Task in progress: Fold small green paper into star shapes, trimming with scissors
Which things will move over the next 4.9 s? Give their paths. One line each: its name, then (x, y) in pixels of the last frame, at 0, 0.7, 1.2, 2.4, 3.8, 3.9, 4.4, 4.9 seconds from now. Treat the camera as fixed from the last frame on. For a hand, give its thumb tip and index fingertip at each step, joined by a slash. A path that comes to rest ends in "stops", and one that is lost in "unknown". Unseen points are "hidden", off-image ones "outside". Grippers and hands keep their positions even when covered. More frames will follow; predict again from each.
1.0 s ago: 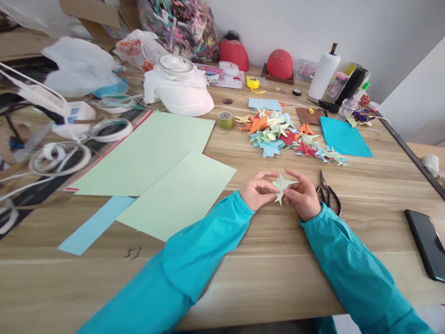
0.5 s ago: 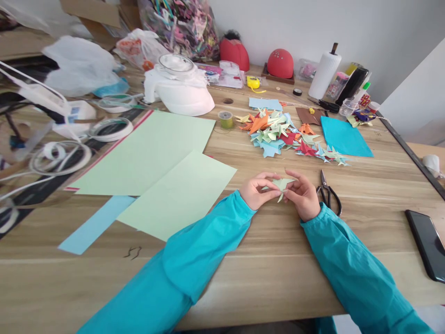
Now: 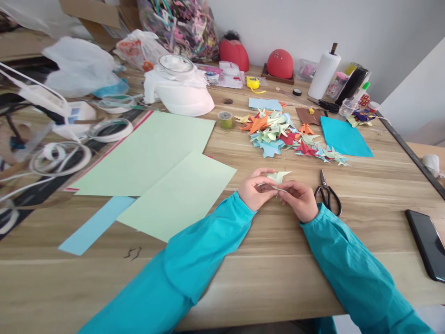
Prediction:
left hand: (281, 193)/(278, 187) (278, 184)/(275, 178) (282, 187)/(280, 183) (288, 193)/(283, 189) (285, 189)/(282, 187) (286, 190)/(282, 187) (286, 193)/(281, 187) (285, 194)/(282, 186)
right hand: (279, 193)/(278, 189) (279, 193)/(281, 192) (282, 189)/(286, 187) (284, 186)/(291, 191) (283, 188)/(289, 181) stops

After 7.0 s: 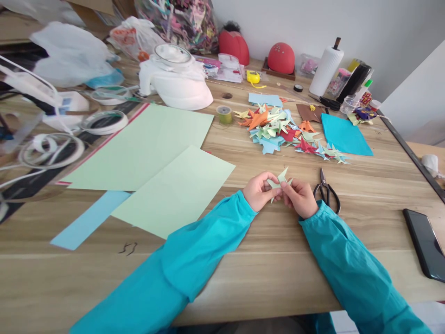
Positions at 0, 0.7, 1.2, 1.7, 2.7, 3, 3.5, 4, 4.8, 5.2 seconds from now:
small folded green paper star: (280, 183) (280, 185) (280, 185) (284, 182) (275, 171) (275, 171) (270, 167) (272, 167) (273, 172) (274, 174)
left hand: (286, 190)/(277, 183) (288, 193)/(274, 187) (286, 193)/(272, 187) (288, 189)/(282, 182) (276, 177)/(270, 174) (277, 177)/(270, 175) (272, 173)/(266, 171) (271, 176)/(271, 174) (276, 183)/(276, 180) (277, 187)/(279, 186)
right hand: (281, 182)/(285, 199) (281, 186)/(285, 204) (282, 185)/(283, 204) (292, 178)/(293, 198) (303, 168)/(305, 190) (302, 170)/(304, 189) (278, 196)/(268, 180) (275, 199)/(266, 180) (289, 183)/(287, 172) (284, 187)/(279, 175)

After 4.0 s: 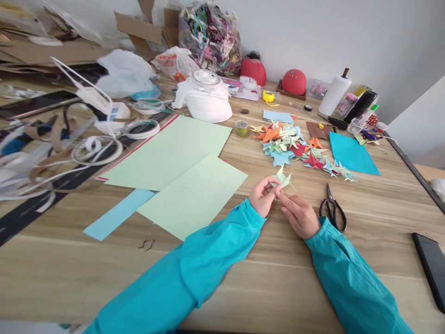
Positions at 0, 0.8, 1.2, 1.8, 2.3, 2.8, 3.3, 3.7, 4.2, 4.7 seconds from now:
small folded green paper star: (282, 179) (283, 184) (284, 186) (283, 186) (285, 184) (285, 185) (285, 186) stops
left hand: (282, 187)/(281, 186) (285, 194)/(286, 192) (287, 198)/(288, 197) (287, 198)/(287, 195) (288, 195)/(288, 193) (290, 196)/(287, 194) (291, 197)/(288, 196) (292, 198)/(289, 197) (292, 196)/(288, 195) (289, 193)/(287, 187)
right hand: (283, 210)/(277, 191) (297, 196)/(296, 185) (293, 199)/(288, 187) (293, 198)/(289, 198) (292, 198)/(292, 197) (291, 199)/(293, 195) (292, 198)/(295, 197) (291, 199)/(297, 196) (290, 200)/(296, 193) (293, 196)/(297, 192)

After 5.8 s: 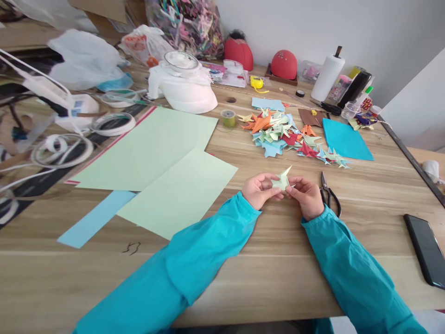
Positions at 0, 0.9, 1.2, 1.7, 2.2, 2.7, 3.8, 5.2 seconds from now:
left hand: (285, 190)/(279, 180) (286, 192)/(281, 180) (285, 190)/(282, 178) (284, 187)/(278, 176) (284, 188)/(278, 177) (286, 190)/(278, 177) (288, 191)/(277, 177) (277, 177)/(275, 175)
right hand: (286, 188)/(288, 181) (284, 189)/(288, 182) (286, 188)/(288, 179) (294, 181)/(287, 179) (289, 186)/(287, 183) (285, 188)/(286, 184) (281, 192)/(285, 185) (287, 188)/(289, 179)

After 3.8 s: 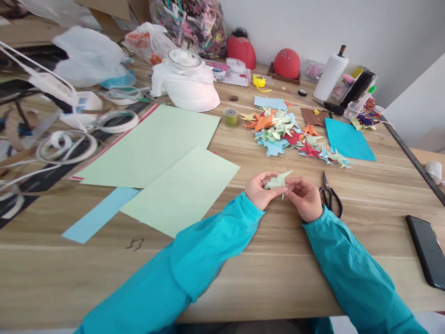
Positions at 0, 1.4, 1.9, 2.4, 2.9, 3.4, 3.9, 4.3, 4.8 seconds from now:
left hand: (290, 190)/(279, 176) (280, 176)/(277, 174) (283, 183)/(279, 177) (280, 180)/(268, 176) (283, 183)/(276, 173) (285, 186)/(279, 180) (285, 187)/(286, 181) (286, 186)/(286, 179) (288, 188)/(284, 183)
right hand: (283, 191)/(287, 185) (289, 188)/(291, 178) (291, 183)/(293, 176) (290, 188)/(295, 173) (284, 190)/(284, 187) (283, 195)/(286, 188) (286, 192)/(288, 188) (284, 192)/(287, 189) (282, 192)/(284, 189)

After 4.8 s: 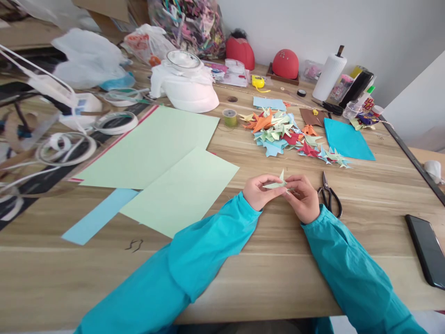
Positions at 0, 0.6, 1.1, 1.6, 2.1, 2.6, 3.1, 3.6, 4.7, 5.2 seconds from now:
right hand: (281, 192)/(283, 189) (281, 193)/(289, 179) (285, 186)/(288, 186) (284, 187)/(287, 186) (291, 183)/(288, 197) (283, 189)/(282, 189) (282, 191)/(282, 194) (281, 191)/(284, 196) (281, 193)/(282, 195) (281, 194)/(282, 192)

